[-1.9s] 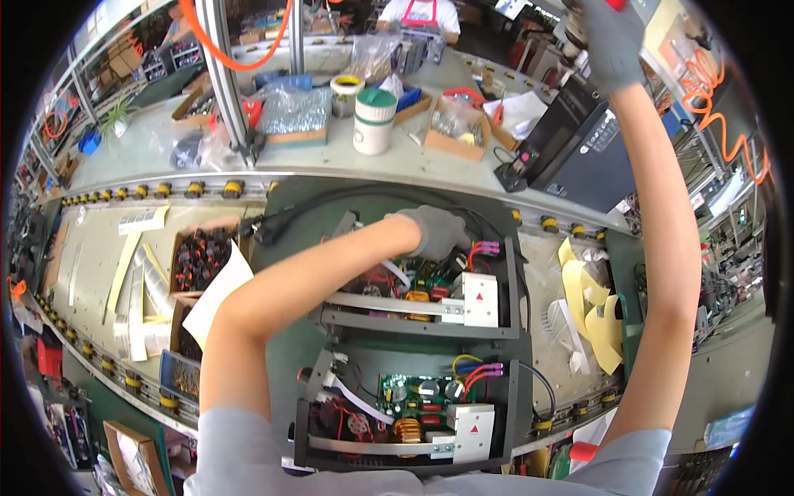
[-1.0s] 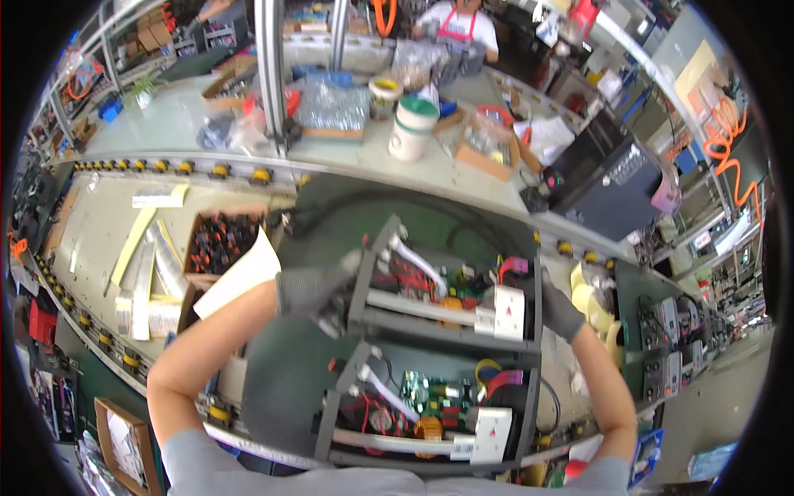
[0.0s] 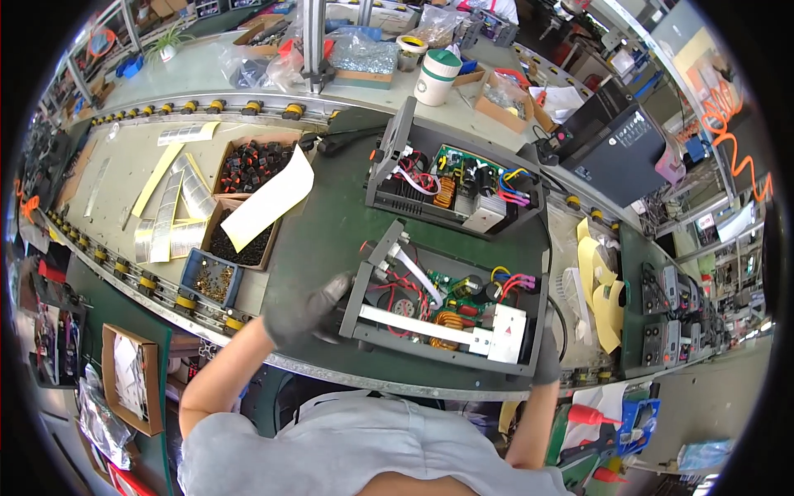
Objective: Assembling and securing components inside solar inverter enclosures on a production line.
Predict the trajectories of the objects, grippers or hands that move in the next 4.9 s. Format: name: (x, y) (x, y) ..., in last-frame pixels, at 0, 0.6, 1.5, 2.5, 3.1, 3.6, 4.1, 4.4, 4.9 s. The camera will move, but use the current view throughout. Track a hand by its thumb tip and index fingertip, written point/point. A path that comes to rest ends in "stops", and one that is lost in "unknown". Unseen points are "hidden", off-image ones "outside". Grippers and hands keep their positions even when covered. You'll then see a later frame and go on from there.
dark gray open inverter enclosure: (447, 308) (435, 283) stops
white zip tie: hidden hidden hidden hidden hidden (326, 376) (497, 302) (439, 285) (424, 285)
white zip tie: hidden hidden hidden hidden hidden (290, 368) (358, 340) (380, 314) (379, 317)
left hand: (342, 280)/(356, 270) (361, 250)/(366, 222) (144, 370)/(138, 370) (144, 359)/(143, 359) (115, 359)/(113, 352) (314, 387)/(334, 384) (358, 333)/(354, 314) (365, 318)/(360, 310) (370, 313)/(383, 294)
right hand: (552, 314)/(528, 303) (563, 288)/(553, 262) (559, 293)/(556, 272) (556, 289)/(565, 271) (584, 318)/(572, 308) (344, 367)/(339, 349) (562, 321)/(557, 308) (477, 293)/(482, 282) (458, 283)/(465, 272)

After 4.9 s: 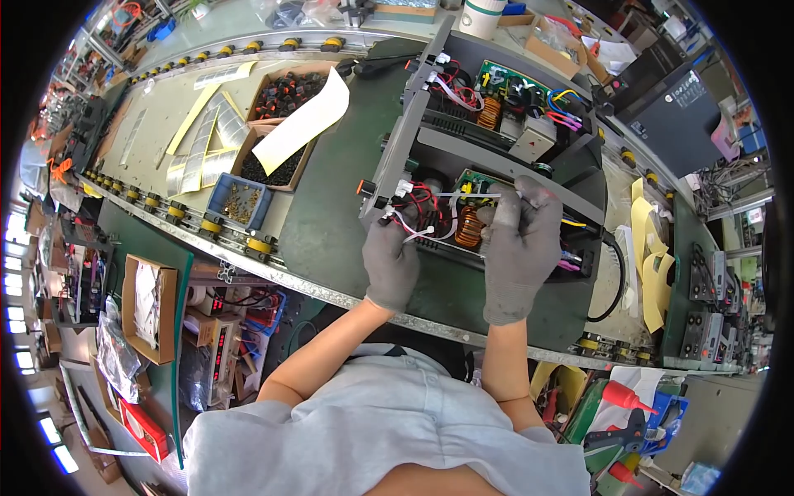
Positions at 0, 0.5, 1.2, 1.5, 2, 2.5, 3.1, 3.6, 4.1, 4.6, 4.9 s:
white zip tie: (469, 195) (463, 194) (424, 236) (433, 216) (436, 217) (436, 221) (432, 226) (430, 251) (409, 254) stops
white zip tie: (416, 236) (405, 232) (399, 280) (428, 258) (428, 251) (420, 257) (403, 264) (418, 268) (468, 106) outside (513, 41)
left hand: (406, 231)/(423, 208) (410, 227)/(415, 213) (401, 255)/(399, 243) (438, 242)/(435, 227) (433, 232)/(430, 218) (430, 239)/(428, 229) (429, 246)/(424, 227) (412, 249)/(419, 224) (473, 128)/(484, 139) (409, 79)/(404, 83) (420, 102)/(403, 109)
right hand: (508, 195)/(518, 186) (494, 192)/(502, 183) (445, 234)/(451, 227) (452, 226)/(452, 210) (457, 223)/(453, 204) (455, 226)/(450, 209) (446, 242)/(448, 232) (453, 291)/(452, 262) (465, 122)/(452, 76) (590, 2)/outside (551, 32)/(546, 29)

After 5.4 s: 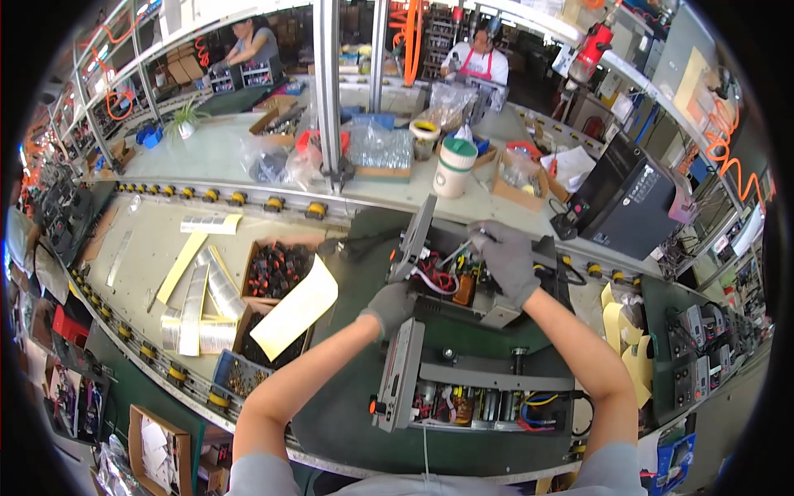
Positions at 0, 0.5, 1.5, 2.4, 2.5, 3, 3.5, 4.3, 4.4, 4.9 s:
dark gray open inverter enclosure: (471, 270) (474, 274) (467, 269) (460, 270) (464, 269) (455, 267) (450, 258) (450, 263) (458, 261) (451, 264)
left hand: (415, 292)/(414, 291) (422, 287)/(427, 293) (420, 278)/(427, 278) (419, 291)/(424, 296) (426, 276)/(430, 280) (414, 280)/(424, 282) (410, 276)/(419, 277) (406, 281)/(413, 281) (408, 280)/(409, 278) (397, 282)/(394, 279)
right hand: (477, 235)/(471, 229) (476, 236)/(473, 233) (476, 237)/(477, 229) (472, 232)/(472, 226) (475, 231)/(474, 226) (460, 238)/(463, 233) (450, 241)/(452, 241) (437, 261)/(435, 259) stops

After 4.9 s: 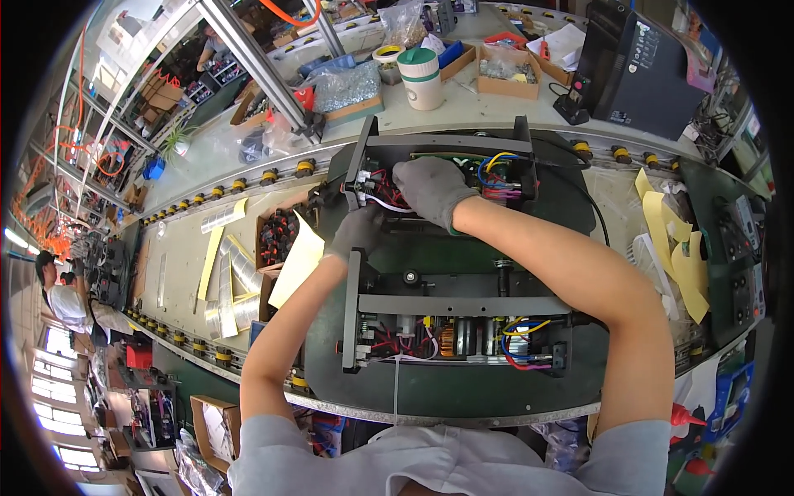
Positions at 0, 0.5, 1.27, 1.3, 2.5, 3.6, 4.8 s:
dark gray open inverter enclosure: (442, 180) (446, 173) (458, 184) stops
white zip tie: hidden hidden (404, 185) (404, 184) (404, 179) (406, 201) hidden
left hand: (382, 214)/(381, 211) (389, 213)/(386, 207) (402, 198)/(399, 188) (403, 196)/(398, 186) (408, 194)/(394, 181) (405, 199)/(406, 192) (347, 247)/(356, 218)
right hand: (402, 180)/(408, 180) (405, 177)/(409, 177) (411, 177)/(401, 169) (413, 175)/(401, 168) (415, 181)/(404, 172) (415, 219)/(418, 215) unknown

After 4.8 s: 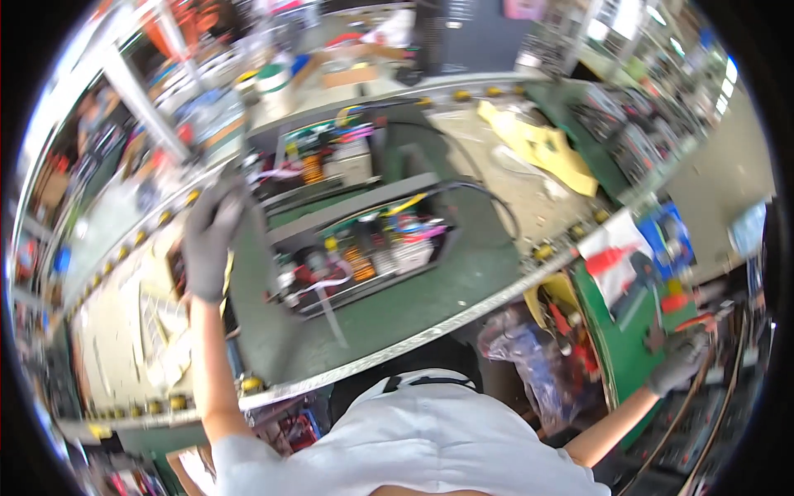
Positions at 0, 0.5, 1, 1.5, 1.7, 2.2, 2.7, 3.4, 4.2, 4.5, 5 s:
dark gray open inverter enclosure: (360, 248) (360, 248) (360, 248) (360, 248) (360, 248) (360, 248) (360, 248) (360, 248) (340, 256) (308, 260) (261, 291)
white zip tie: (331, 316) (331, 316) (331, 316) (331, 316) (331, 316) (331, 316) (331, 316) (310, 313) hidden hidden hidden
orange-handled cutting pliers: (695, 324) (284, 89) (323, 112) (294, 144) (290, 153) (287, 159) (316, 220) (334, 281) (650, 333) (636, 328) (630, 338)
left hand: (237, 204)/(239, 185) (269, 75)/(282, 85) (283, 160)/(278, 143) (269, 169)/(266, 165) (269, 169)/(265, 165) (269, 168)/(267, 163) (208, 264)/(210, 248) (321, 339)/(325, 325) (441, 171)/(400, 178) (402, 186)/(373, 193) (332, 222)/(317, 221)
right hand: (688, 332)/(693, 320) (291, 84)/(295, 39) (341, 119)/(335, 89) (320, 142)/(307, 118) (310, 153)/(298, 130) (307, 160)/(301, 140) (336, 185)/(307, 171) (356, 254)/(342, 249) (644, 336)/(658, 341) (629, 333)/(640, 337) (563, 228)/(566, 223)

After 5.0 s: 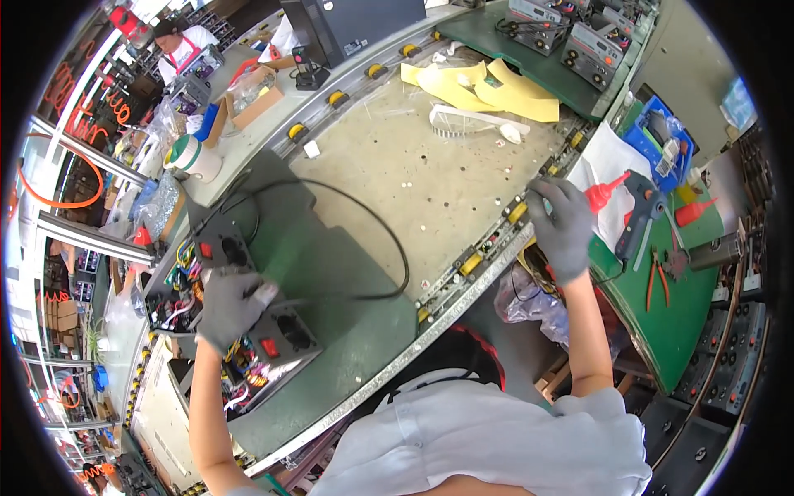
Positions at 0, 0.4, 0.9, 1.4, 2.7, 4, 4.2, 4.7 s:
dark gray open inverter enclosure: (196, 275) (196, 275) (196, 275) (196, 275) (196, 275) (180, 278) (183, 280) (174, 273)
dark gray open inverter enclosure: (254, 356) (226, 373) (231, 376) stops
white barcode label strip: (471, 123) (469, 125) (420, 149) (271, 181) (211, 231) (208, 235) (208, 235) (216, 220)
left hand: (275, 287)/(267, 286) (257, 315)/(241, 303) (249, 292)/(236, 282) (227, 238)/(231, 222) (191, 241)/(189, 241) (177, 245)/(184, 255) (177, 246)/(184, 256) (176, 242)/(172, 246)
right hand: (537, 194)/(538, 187) (474, 151)/(472, 146) (427, 137)/(427, 140) (282, 180)/(274, 175) (195, 227)/(194, 225) (189, 236)/(197, 238) (188, 236)/(195, 239) (192, 215)/(205, 221)

